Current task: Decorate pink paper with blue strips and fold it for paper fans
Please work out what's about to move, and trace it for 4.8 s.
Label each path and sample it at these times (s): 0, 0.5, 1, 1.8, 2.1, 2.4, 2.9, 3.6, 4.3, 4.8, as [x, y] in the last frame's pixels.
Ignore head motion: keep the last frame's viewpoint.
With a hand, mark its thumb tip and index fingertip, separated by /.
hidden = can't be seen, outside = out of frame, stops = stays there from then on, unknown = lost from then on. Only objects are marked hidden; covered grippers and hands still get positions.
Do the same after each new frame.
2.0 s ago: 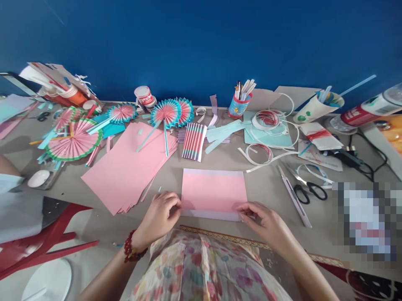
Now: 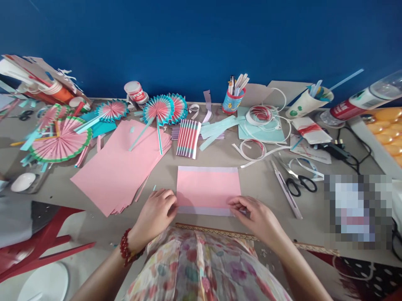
lavender paper strip: [204, 212] [205, 211] [205, 211] [205, 212] [225, 212] [229, 211] [234, 211] [235, 210] [237, 211] [235, 213]
left hand: [173, 204]/[174, 210] [173, 204]/[173, 209] [173, 204]/[173, 210] [186, 207]/[193, 205] [218, 223]/[227, 221] [215, 222]/[224, 220] [219, 222]/[227, 218] [223, 228]/[233, 215] [225, 227]/[234, 212] [224, 225]/[234, 216]
right hand: [237, 210]/[231, 206] [236, 209]/[230, 207] [237, 209]/[231, 207] [237, 209]/[231, 205] [236, 209]/[232, 207] [238, 209]/[234, 208] [243, 213]/[239, 209] [245, 213]/[240, 208] [246, 213]/[240, 208] [252, 216]/[246, 210]

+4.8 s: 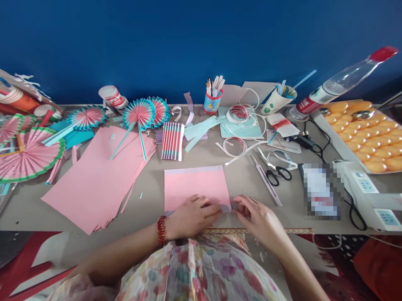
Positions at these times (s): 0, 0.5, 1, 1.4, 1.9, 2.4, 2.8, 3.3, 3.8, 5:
roll of white double-sided tape: [234, 146] [234, 146] [234, 146] [234, 146] [234, 146] [234, 146] [234, 146] [234, 146] [234, 146] [234, 136]
left hand: [213, 223]/[222, 212] [212, 221]/[218, 215] [210, 223]/[215, 215] [205, 233]/[212, 215] [161, 214]/[167, 194] [176, 198]/[176, 175] [191, 206]/[194, 179] [178, 186]/[185, 173] [179, 187]/[187, 173] [168, 178]/[175, 171]
right hand: [239, 210]/[233, 206] [237, 223]/[229, 206] [228, 225]/[223, 206] [235, 223]/[230, 205] [238, 210]/[232, 196] [208, 193]/[210, 173] [201, 188]/[202, 168] [214, 171]/[209, 162] [204, 139]/[197, 141] [240, 143]/[237, 144]

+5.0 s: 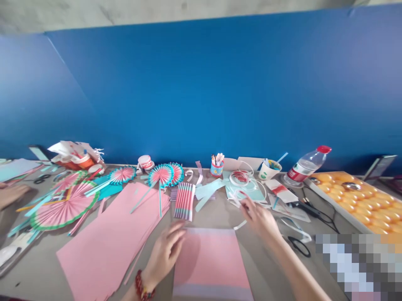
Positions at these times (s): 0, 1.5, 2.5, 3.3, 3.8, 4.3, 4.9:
roll of white double-sided tape: [239, 199] [226, 230] [230, 237] [228, 249] [237, 246] [255, 231] [254, 238]
left hand: [180, 240]/[187, 233] [200, 239]/[199, 244] [196, 233]/[192, 238] [186, 226]/[184, 232] [184, 222]/[183, 228] [182, 224]/[180, 230] [181, 235]/[180, 240]
right hand: [244, 207]/[242, 208] [225, 241]/[231, 244] [228, 242]/[223, 238] [227, 245]/[227, 247] [236, 241]/[234, 243] [250, 237]/[249, 240] [246, 243]/[243, 245]

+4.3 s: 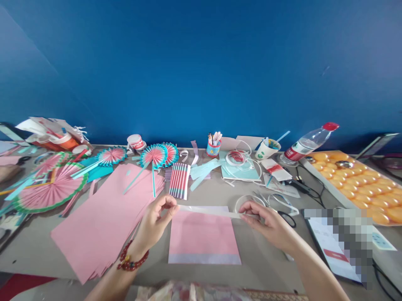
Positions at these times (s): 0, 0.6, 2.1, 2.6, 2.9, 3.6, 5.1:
roll of white double-sided tape: [250, 209] [247, 214] [239, 207] stops
left hand: [175, 205]/[174, 210] [175, 213]/[174, 218] [170, 213]/[172, 215] stops
right hand: [244, 214]/[243, 217] [239, 218]/[236, 220] [232, 215]/[224, 213] [231, 214]/[223, 213] [231, 213]/[225, 215] [229, 210]/[229, 212] [228, 211]/[229, 212]

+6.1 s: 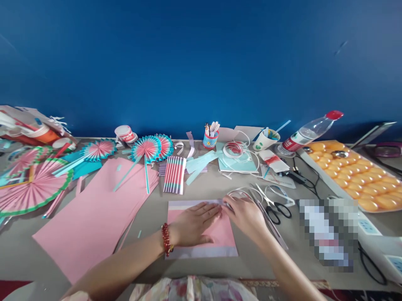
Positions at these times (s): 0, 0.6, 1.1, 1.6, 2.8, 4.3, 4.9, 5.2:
roll of white double-sided tape: [239, 199] [241, 197] [240, 198] [256, 207] [230, 234] [222, 209] [225, 209] [236, 205]
left hand: [215, 244]/[221, 213] [221, 244]/[222, 216] [227, 252]/[227, 215] [222, 250]/[226, 214] [196, 217]/[195, 222] [172, 227]/[177, 229] [156, 222]/[159, 224] [158, 223]/[158, 225]
right hand: [225, 204]/[226, 204] [232, 205]/[229, 205] [233, 207]/[229, 209] [258, 217]/[251, 211] [232, 227]/[226, 209] [219, 220]/[207, 210] [225, 220]/[212, 208] [236, 222]/[226, 209]

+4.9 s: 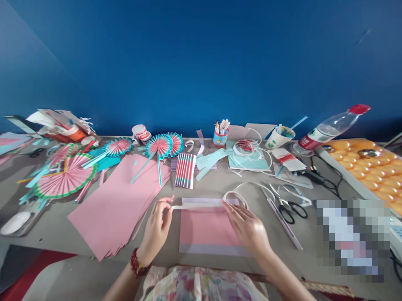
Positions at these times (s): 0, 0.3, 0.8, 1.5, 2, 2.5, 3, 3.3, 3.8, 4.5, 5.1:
roll of white double-sided tape: [235, 203] [247, 199] [277, 245] [277, 242] [276, 240] [276, 239] stops
left hand: [169, 210]/[172, 213] [171, 211]/[171, 213] [180, 229]/[178, 236] [176, 237]/[174, 243] [177, 239]/[176, 246] stops
right hand: [235, 214]/[222, 202] [246, 216]/[237, 203] [274, 248]/[272, 248] [267, 249]/[267, 254] [261, 247]/[267, 254] [260, 246]/[267, 254] [260, 246]/[266, 252] stops

